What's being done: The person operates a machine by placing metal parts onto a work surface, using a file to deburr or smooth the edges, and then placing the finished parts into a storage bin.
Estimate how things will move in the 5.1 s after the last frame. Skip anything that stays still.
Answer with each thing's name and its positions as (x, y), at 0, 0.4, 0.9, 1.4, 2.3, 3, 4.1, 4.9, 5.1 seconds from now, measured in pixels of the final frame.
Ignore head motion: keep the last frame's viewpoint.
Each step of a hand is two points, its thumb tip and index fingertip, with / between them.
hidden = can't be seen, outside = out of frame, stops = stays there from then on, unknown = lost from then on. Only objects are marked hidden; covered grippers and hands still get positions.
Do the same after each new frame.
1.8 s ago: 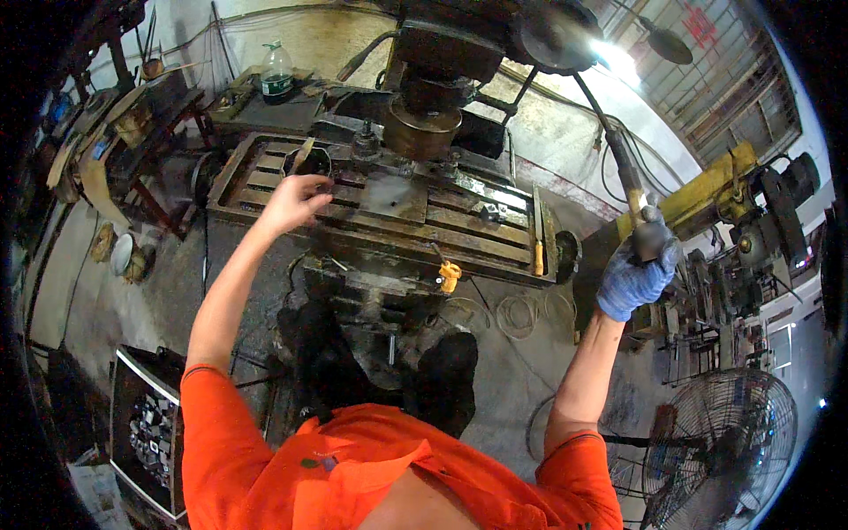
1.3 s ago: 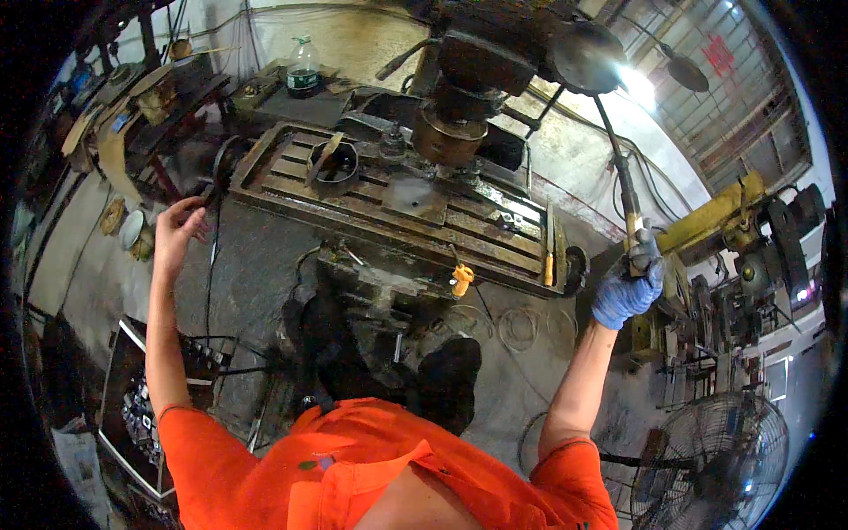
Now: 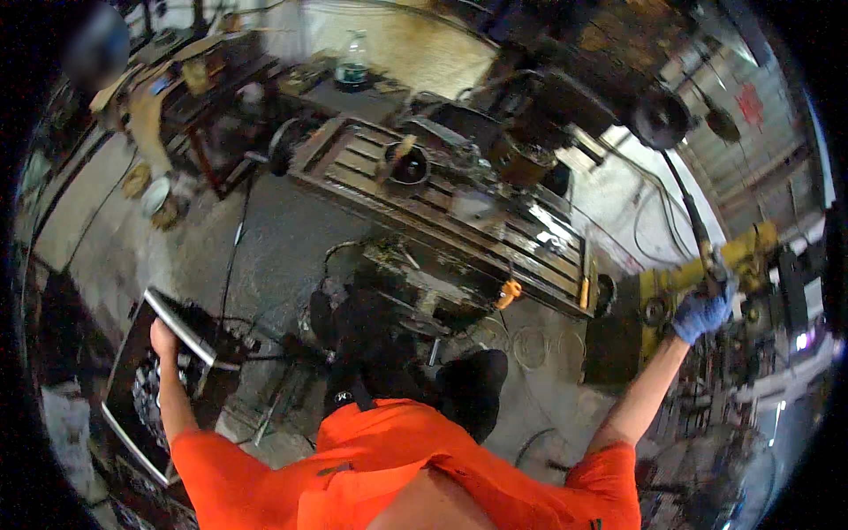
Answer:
long machine feed lever: (692, 212) (714, 207) (745, 188) (749, 180) (749, 180) (749, 180) (741, 192) (689, 216) (693, 213)
yellow-handled tool with metal tip: (510, 290) (510, 290) (510, 290) (500, 290) (507, 233) (512, 276) (507, 293) stops
small square metal part: hidden (130, 330) (151, 234) (215, 204) (380, 212) (471, 203) (487, 186) hidden hidden
left hand: (170, 318)/(168, 319) (122, 334)/(127, 327) (141, 235)/(148, 233) (204, 193)/(210, 191) (386, 200)/(378, 208) (472, 210)/(466, 199) (487, 192)/(474, 181) (403, 164)/(398, 135) (382, 179)/(381, 157)
right hand: (714, 279)/(715, 264) (743, 253)/(748, 243) (777, 237)/(780, 220) (488, 301)/(489, 297) (506, 254)/(520, 262) (506, 288)/(509, 284) (791, 248)/(783, 228) (716, 293)/(700, 282) (722, 286)/(707, 272)

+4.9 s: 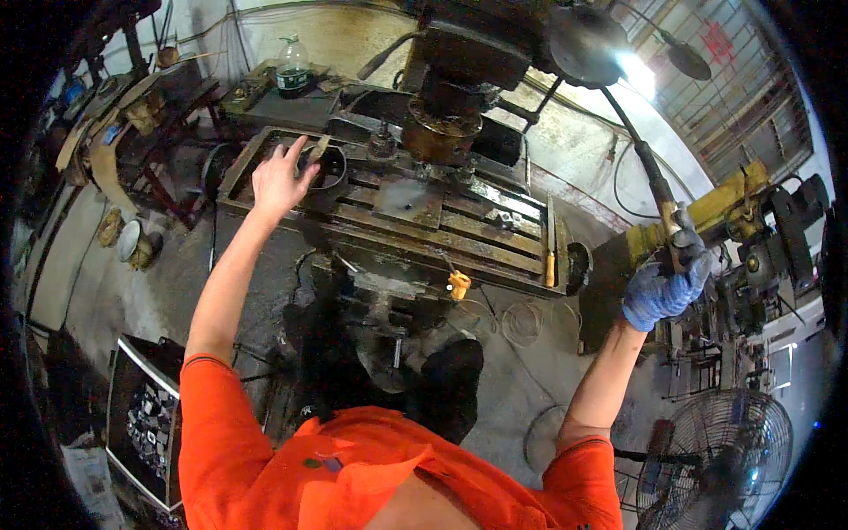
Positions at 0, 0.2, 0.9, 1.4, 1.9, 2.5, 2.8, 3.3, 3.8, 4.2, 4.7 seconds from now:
long machine feed lever: (648, 162) (653, 157) (656, 161) (652, 155) (649, 164) (634, 165) (627, 165) (623, 169) (649, 164) (665, 157) (713, 124)
wooden-handled brush: (315, 154) (310, 159) (306, 165) (264, 173) (392, 164) (356, 165) (310, 162) stops
left hand: (313, 168)/(302, 139) (299, 187)/(296, 165) (281, 170)/(291, 163) (243, 183)/(249, 171) (380, 165)/(380, 165) (334, 168)/(334, 165) (292, 181)/(292, 167) (246, 204)/(237, 186) (141, 375)/(135, 371) (164, 367)/(160, 367) (150, 375)/(151, 376)
right hand: (701, 259)/(679, 246) (709, 248)/(687, 232) (706, 248)/(688, 235) (701, 243)/(684, 236) (690, 244)/(677, 229) (673, 259)/(655, 247) (660, 258)/(644, 248) (644, 244)/(639, 234) (671, 233)/(683, 227) (706, 225)/(702, 212) (775, 160)/(779, 138)

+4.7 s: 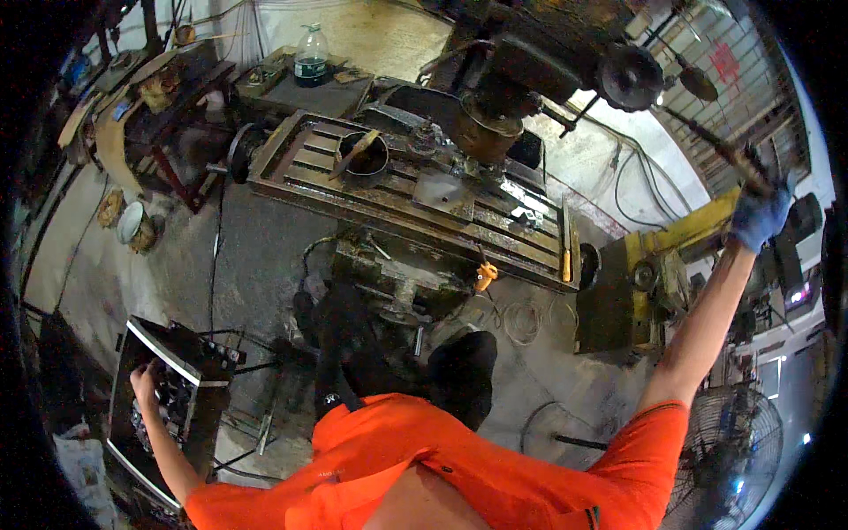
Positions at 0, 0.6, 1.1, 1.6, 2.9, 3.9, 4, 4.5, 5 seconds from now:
long machine feed lever: (718, 146) (726, 121) (726, 121) (726, 121) (726, 121) (730, 122) (720, 140) (678, 165) (677, 170)
yellow-handled tool with metal tip: (486, 273) (486, 273) (485, 257) (467, 190) (486, 269) stops
small square metal part: hidden (125, 273) (186, 239) (233, 250) (448, 167) stops
left hand: (154, 364)/(154, 365) (110, 275)/(116, 269) (177, 238)/(179, 237) (221, 242)/(224, 243) (445, 177)/(447, 168) (448, 168)/(435, 155) (443, 165)/(430, 153) stops
right hand: (768, 179)/(773, 162) (550, 275)/(545, 276) (477, 272)/(488, 260) (475, 211)/(479, 213) (491, 292)/(498, 285) (795, 180)/(785, 152) (779, 204)/(774, 176) (731, 247)/(710, 225) (726, 239)/(707, 221)

